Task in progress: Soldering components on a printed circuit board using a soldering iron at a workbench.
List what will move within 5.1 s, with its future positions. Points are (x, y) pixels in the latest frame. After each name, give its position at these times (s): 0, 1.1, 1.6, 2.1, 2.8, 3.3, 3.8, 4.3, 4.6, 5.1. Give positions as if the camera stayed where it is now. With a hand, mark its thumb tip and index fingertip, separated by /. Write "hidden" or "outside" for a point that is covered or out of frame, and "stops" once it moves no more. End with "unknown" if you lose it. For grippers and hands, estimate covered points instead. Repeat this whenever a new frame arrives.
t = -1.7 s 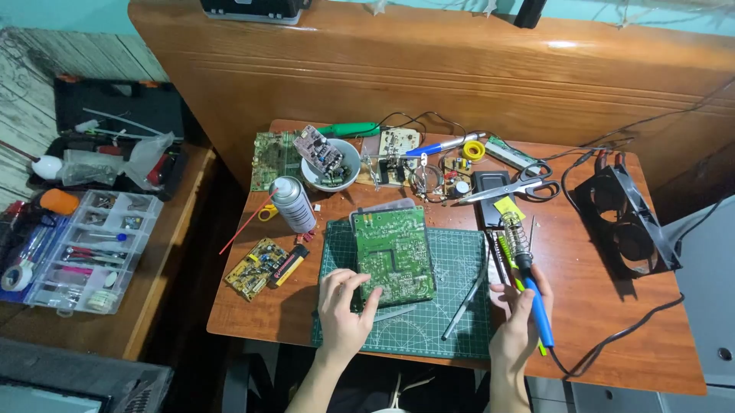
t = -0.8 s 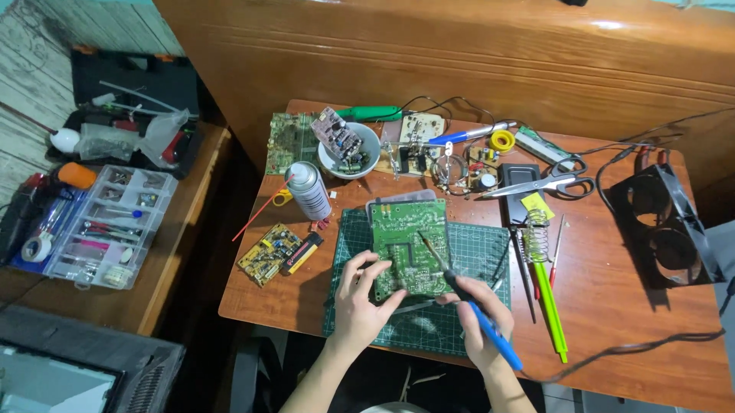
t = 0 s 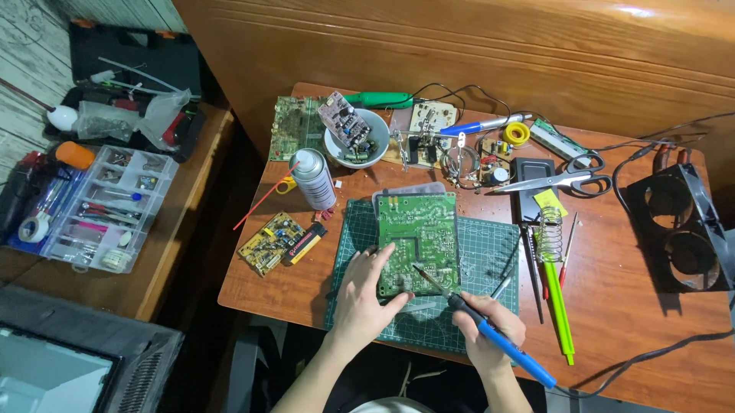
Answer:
left hand: (408, 295)/(392, 244) (409, 295)/(391, 247) (408, 296)/(391, 248) (409, 296)/(392, 248) (409, 295)/(392, 248) (409, 296)/(392, 249) (409, 296)/(393, 251) (409, 296)/(393, 251) (409, 296)/(393, 251) (409, 297)/(397, 259)
right hand: (456, 313)/(464, 297) (457, 307)/(467, 314) (458, 307)/(466, 315) (457, 305)/(466, 314) (460, 306)/(468, 316) (454, 306)/(466, 315) (455, 306)/(463, 312) (460, 306)/(469, 314) stops

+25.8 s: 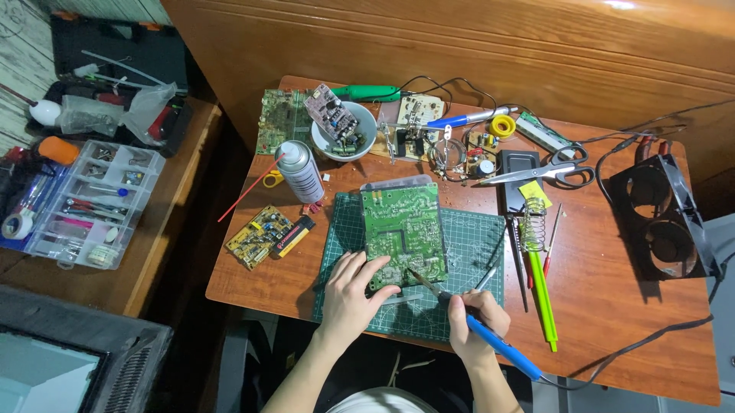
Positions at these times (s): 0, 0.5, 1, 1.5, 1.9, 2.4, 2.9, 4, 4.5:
left hand: (397, 287)/(386, 259) (397, 288)/(386, 259) (397, 288)/(386, 258) (397, 288)/(386, 258) (397, 287)/(386, 259) (397, 288)/(386, 259) (397, 288)/(386, 256) (373, 263)/(353, 233) (353, 274)/(351, 246)
right hand: (456, 296)/(462, 312) (452, 297)/(459, 312) (450, 299)/(457, 314) (454, 298)/(461, 313) (455, 297)/(460, 312) (455, 297)/(461, 313) (459, 298)/(463, 313) (471, 300)/(471, 312) (470, 304)/(472, 313)

